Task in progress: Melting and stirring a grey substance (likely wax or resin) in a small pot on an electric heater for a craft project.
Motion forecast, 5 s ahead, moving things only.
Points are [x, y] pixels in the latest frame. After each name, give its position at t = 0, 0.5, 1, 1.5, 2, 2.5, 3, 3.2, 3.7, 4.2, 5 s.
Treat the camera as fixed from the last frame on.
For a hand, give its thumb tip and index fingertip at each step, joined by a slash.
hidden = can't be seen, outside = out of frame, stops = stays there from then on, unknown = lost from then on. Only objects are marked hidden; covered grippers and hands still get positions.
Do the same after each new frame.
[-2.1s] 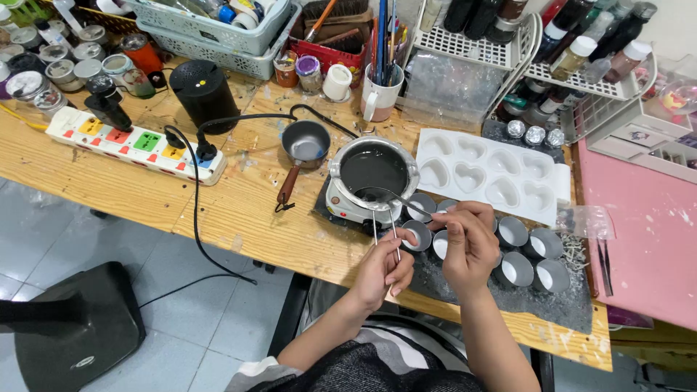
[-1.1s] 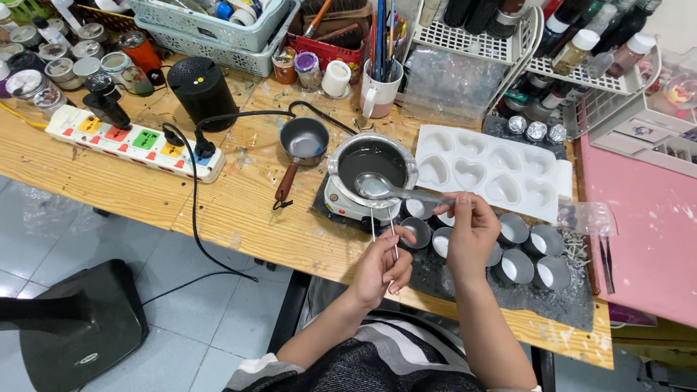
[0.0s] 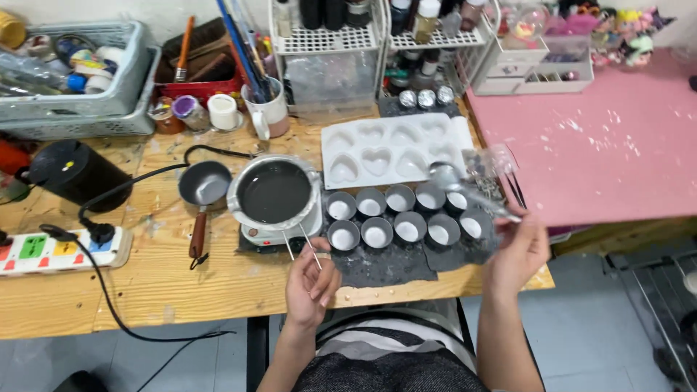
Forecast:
metal spoon: [475, 196] [521, 185] [341, 187] [300, 201] [297, 203] [288, 188] [294, 203] [301, 190] [303, 204] stops
right hand: [529, 216]/[512, 211] [539, 208]/[532, 203] [406, 202]/[393, 199] [311, 196]/[307, 197] [335, 182]/[322, 192] [307, 191]/[301, 188] [331, 178]/[319, 184] [344, 172]/[332, 177] [323, 191]/[316, 195] [337, 179]/[325, 187] [336, 184]/[325, 190]

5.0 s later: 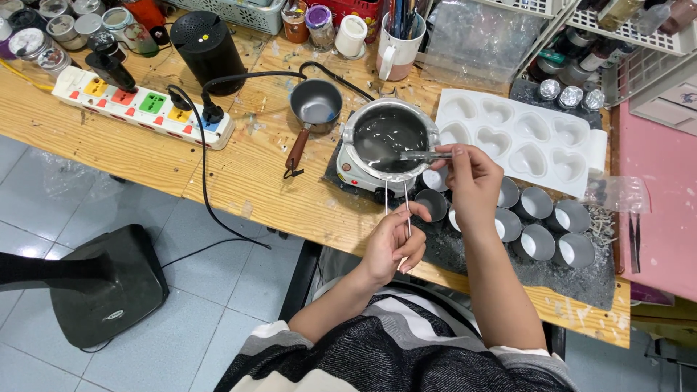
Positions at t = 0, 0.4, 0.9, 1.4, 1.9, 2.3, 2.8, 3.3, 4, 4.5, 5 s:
metal spoon: [409, 156] [414, 148] [421, 152] [403, 151] [420, 136] [410, 161] [426, 140] [407, 149] [422, 157] [420, 148] [434, 127]
left hand: [402, 211]/[425, 221] [400, 211]/[424, 221] [379, 201]/[401, 216] [351, 200]/[361, 184] [320, 183]/[328, 172] [319, 181]/[328, 170] [320, 181]/[330, 171] stops
right hand: [456, 146]/[439, 149] [470, 142]/[451, 144] [446, 147]/[436, 149] [455, 141]/[436, 144] [441, 145]/[437, 142] [448, 152]/[430, 157] [477, 145]/[461, 145] [435, 149]/[426, 148] [451, 143]/[439, 151] [482, 134]/[460, 141] [465, 136]/[457, 137]

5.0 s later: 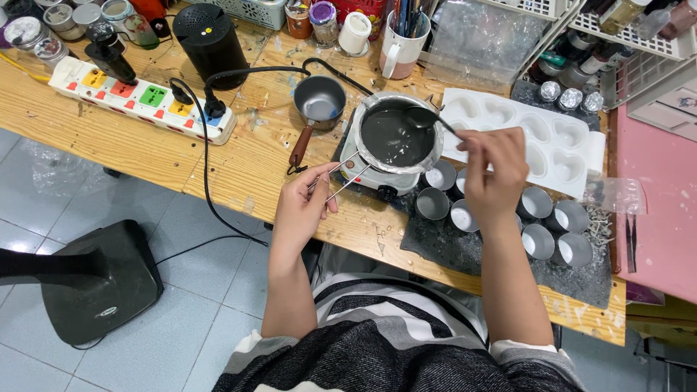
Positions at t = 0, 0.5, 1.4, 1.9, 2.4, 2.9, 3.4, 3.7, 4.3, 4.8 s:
metal spoon: [443, 124] [415, 141] [429, 156] [426, 147] [442, 127] [423, 146] [437, 140] [422, 147] [438, 143] [422, 153]
right hand: [475, 133]/[466, 135] [465, 132]/[447, 133] [465, 144]/[450, 151] [493, 137]/[471, 144] [469, 135]/[462, 132] [473, 137]/[454, 140] [453, 145]/[447, 143] [464, 140]/[447, 141] [454, 147]/[449, 148] [479, 142]/[457, 150]

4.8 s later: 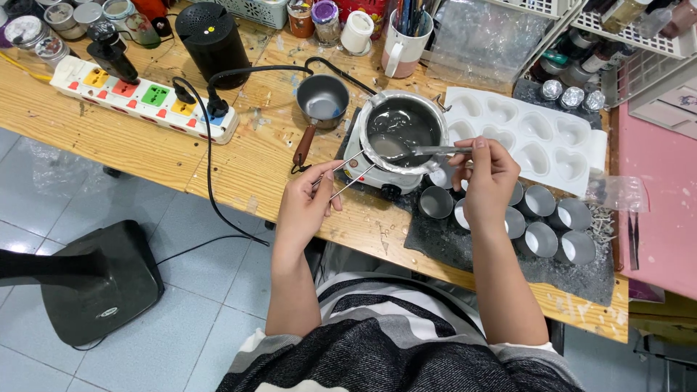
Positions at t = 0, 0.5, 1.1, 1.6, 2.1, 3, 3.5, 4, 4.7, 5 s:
metal spoon: [423, 150] [454, 123] [423, 141] [442, 134] [423, 151] [409, 140] [441, 140] [437, 162] [454, 130] [440, 146]
right hand: [480, 139]/[458, 147] [504, 133]/[486, 136] [475, 130]/[456, 133] [462, 141]/[457, 140] [482, 136]/[461, 145] [416, 168]/[416, 155] [440, 163]/[446, 156] [437, 175]/[444, 168] [468, 153]/[466, 146] [463, 140]/[452, 137]

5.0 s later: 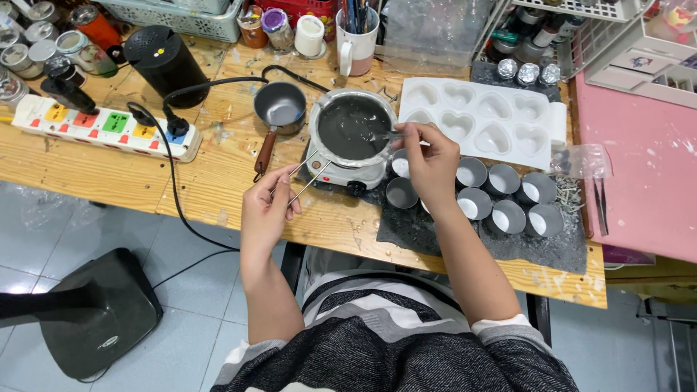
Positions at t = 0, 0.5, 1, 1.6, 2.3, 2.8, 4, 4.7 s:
metal spoon: [387, 136] [390, 124] [389, 142] [389, 127] [390, 142] [388, 110] [389, 138] [389, 111]
right hand: [407, 127]/[397, 126] [437, 121]/[423, 120] [410, 126]/[401, 135] [445, 115]/[424, 122] [420, 123]/[407, 134] [432, 109]/[419, 112] [417, 119]/[405, 126] [423, 115]/[417, 117]

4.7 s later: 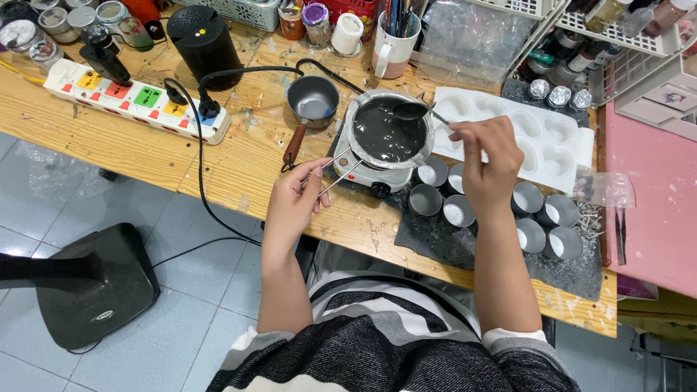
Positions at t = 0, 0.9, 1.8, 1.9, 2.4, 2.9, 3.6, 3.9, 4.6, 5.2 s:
metal spoon: [435, 114] [419, 137] [423, 143] [428, 137] [417, 143] [423, 119] [378, 92] [368, 113] [367, 95] [401, 122]
left hand: [322, 170]/[332, 161] [322, 171]/[333, 159] [326, 172]/[334, 162] [328, 172]/[335, 164] [330, 174]/[336, 165] [312, 156]/[313, 143] [293, 123]/[304, 130] stops
right hand: [469, 123]/[461, 124] [483, 124]/[461, 131] [448, 142]/[441, 143] [450, 137]/[446, 137] [445, 140]/[438, 142] [429, 118]/[428, 114] [376, 68]/[383, 68] [371, 93]/[370, 87] [369, 73]/[373, 72] [405, 118]/[406, 118]

